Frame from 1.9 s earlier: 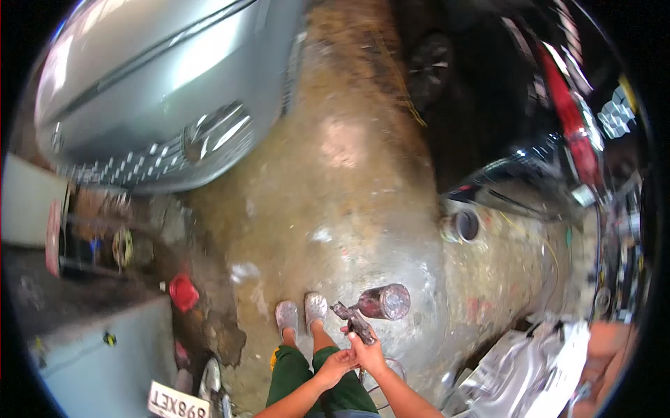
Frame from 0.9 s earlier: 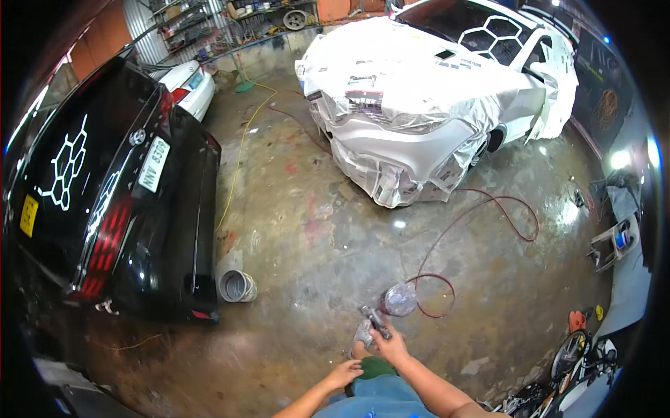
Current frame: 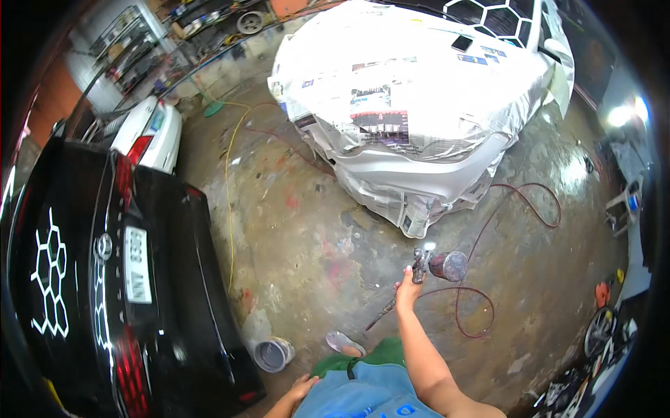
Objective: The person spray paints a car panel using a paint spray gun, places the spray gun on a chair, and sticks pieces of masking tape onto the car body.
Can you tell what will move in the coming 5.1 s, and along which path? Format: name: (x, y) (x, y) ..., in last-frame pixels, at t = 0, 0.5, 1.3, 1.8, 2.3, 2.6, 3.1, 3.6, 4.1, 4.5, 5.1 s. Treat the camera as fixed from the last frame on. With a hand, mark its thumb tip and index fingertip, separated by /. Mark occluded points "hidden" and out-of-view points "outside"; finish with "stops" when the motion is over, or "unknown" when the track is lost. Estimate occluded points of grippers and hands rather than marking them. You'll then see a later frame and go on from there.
paint spray gun with cup: (431, 265) (398, 226) (373, 278) (385, 276) (390, 235) (386, 216) (390, 220) (359, 211) (346, 201) (360, 208) (354, 204)
left hand: (316, 376)/(309, 375) (304, 315)/(295, 308) (398, 201)/(405, 198) (404, 201)/(412, 197) (318, 276)/(317, 270) (299, 294)/(295, 286) (292, 293)/(290, 287) (290, 290)/(287, 285) (287, 288)/(285, 284) (287, 286)/(286, 281) (285, 283)/(283, 277)
right hand: (408, 267)/(413, 267) (381, 226)/(387, 230) (356, 271)/(369, 273) (370, 266)/(379, 270) (375, 229)/(385, 231) (372, 214)/(381, 216) (376, 217)/(385, 222) (344, 210)/(355, 209) (331, 203)/(341, 202) (346, 207)/(354, 208) (339, 205)/(349, 205)

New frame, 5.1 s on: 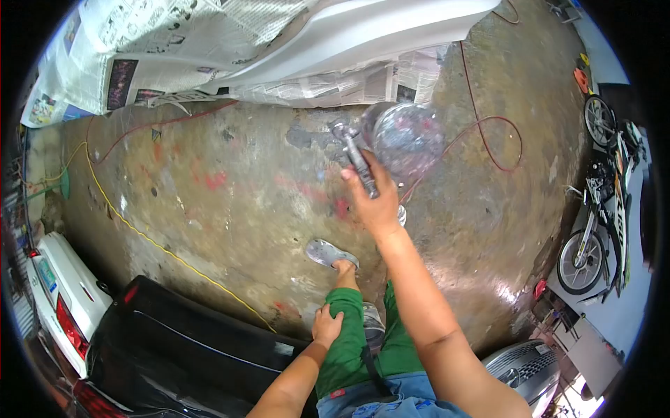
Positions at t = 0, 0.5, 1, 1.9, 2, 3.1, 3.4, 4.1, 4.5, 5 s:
paint spray gun with cup: (373, 148) (442, 139) (469, 123) (546, 119) (532, 124) (500, 110) (491, 110) (548, 86) (576, 65) (577, 140)
left hand: (342, 313)/(327, 303) (319, 334)/(314, 332) (314, 328)/(316, 325) (342, 314)/(337, 311) (348, 314)/(341, 312) (369, 323)/(356, 318) (377, 320)/(364, 314) (378, 312)/(363, 308) (404, 310)/(383, 299) (477, 264)/(456, 233)
right hand: (345, 176)/(360, 157) (402, 164)/(417, 151) (431, 147)/(448, 133) (518, 130)/(516, 125) (507, 139)/(506, 132) (484, 120)/(482, 120) (487, 138)/(481, 127) (551, 115)/(535, 112) (573, 79)/(560, 78) (575, 156)/(575, 151)

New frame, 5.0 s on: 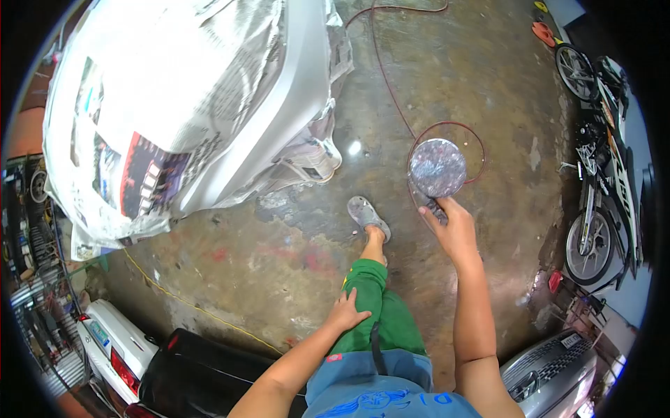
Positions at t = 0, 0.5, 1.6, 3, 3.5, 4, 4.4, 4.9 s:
paint spray gun with cup: (432, 185) (400, 136) (386, 97) (396, 21) (386, 5) outside outside outside
left hand: (369, 314)/(352, 289) (389, 269)/(386, 253) (414, 255)/(409, 247) (363, 304)/(361, 310) (388, 291)/(379, 293) (389, 287)/(387, 290) (389, 273)/(379, 276) (400, 287)/(392, 288)
right hand: (424, 210)/(434, 198) (392, 150)/(396, 147) (386, 115)/(386, 106) (394, 40)/(403, 39) (402, 22)/(404, 26) outside outside outside

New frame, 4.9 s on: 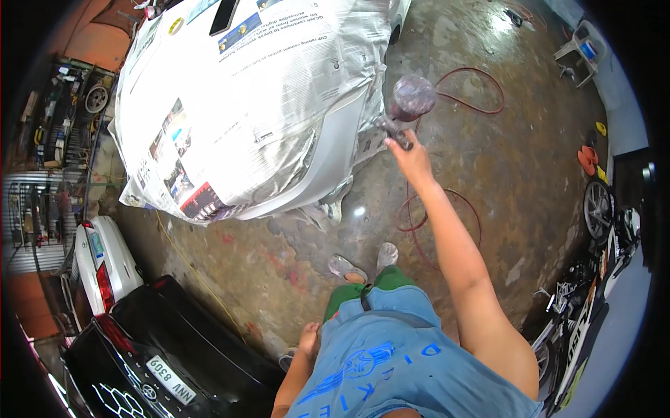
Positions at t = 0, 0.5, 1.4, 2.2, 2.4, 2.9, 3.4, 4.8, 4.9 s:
paint spray gun with cup: (401, 117) (374, 172) (390, 174) (290, 277) (291, 290) (231, 281) (182, 249) (127, 207) (125, 202)
left hand: (320, 324)/(319, 322) (322, 320)/(321, 317) (312, 327)/(311, 325) (276, 361)/(279, 361) (254, 347)/(256, 344) (204, 330)/(207, 330) (188, 318)/(192, 319) (115, 232)/(117, 232) (110, 219)/(111, 219)
right hand: (387, 140)/(401, 134) (369, 203)/(377, 186) (375, 195)/(384, 191) (278, 292)/(287, 284) (283, 304)/(292, 297) (229, 295)/(237, 291) (180, 258)/(186, 259) (124, 202)/(129, 203) (123, 198)/(127, 199)

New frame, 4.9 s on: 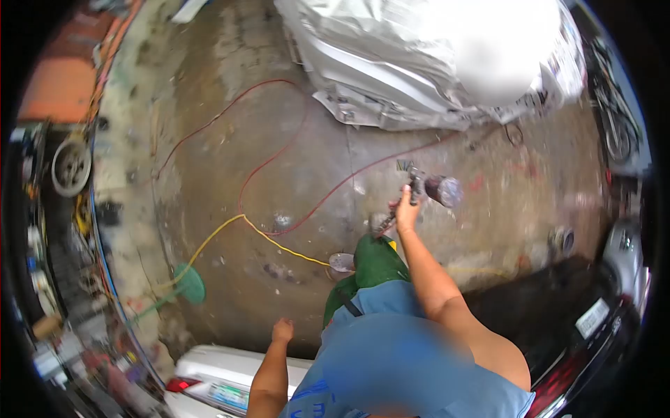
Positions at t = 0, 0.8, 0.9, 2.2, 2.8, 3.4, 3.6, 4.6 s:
paint spray gun with cup: (426, 187) (413, 147) (415, 146) (421, 144) (376, 108) (396, 101) (370, 84) (392, 228)
left hand: (290, 320)/(287, 321) (314, 253)/(312, 241) (312, 251)/(311, 240) (298, 242)/(295, 231) (284, 246)/(279, 240) (281, 247)/(275, 242) (281, 247)/(274, 244) (211, 240)/(205, 237)
right hand: (408, 186)/(403, 189) (398, 147)/(399, 151) (400, 145)/(401, 149) (400, 142)/(404, 148) (354, 117)/(363, 121) (371, 108)/(379, 114) (348, 95)/(359, 102) (367, 228)/(370, 234)

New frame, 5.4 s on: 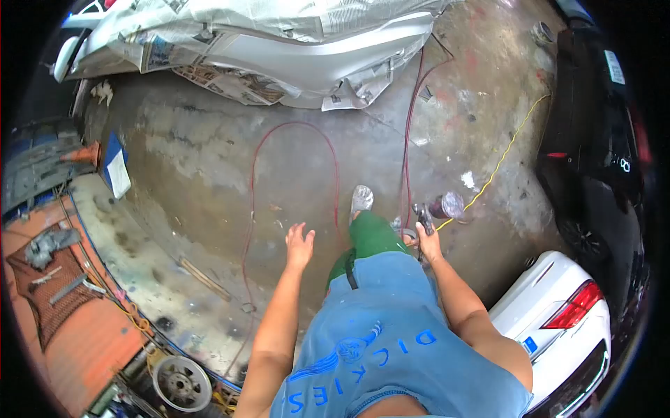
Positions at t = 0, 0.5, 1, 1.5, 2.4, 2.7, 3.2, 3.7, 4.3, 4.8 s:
paint spray gun with cup: (433, 213) (383, 191) (351, 289) (325, 158) (365, 129) (370, 128) (335, 135) (308, 124) (323, 126) (294, 119)
left hand: (312, 232)/(302, 223) (285, 259)/(279, 248) (250, 253)/(248, 239) (271, 257)/(272, 247) (274, 255)/(275, 246) (278, 252)/(279, 243) (282, 254)/(282, 245) (275, 252)/(275, 245) (269, 249)/(271, 242) (265, 247)/(267, 238)
right hand: (417, 224)/(418, 224) (366, 201)/(371, 200) (333, 289)/(340, 288) (308, 165)/(321, 159) (347, 134)/(352, 136) (358, 134)/(365, 130) (338, 146)/(340, 139) (293, 130)/(304, 127) (306, 131)/(317, 130) (278, 127)/(290, 126)

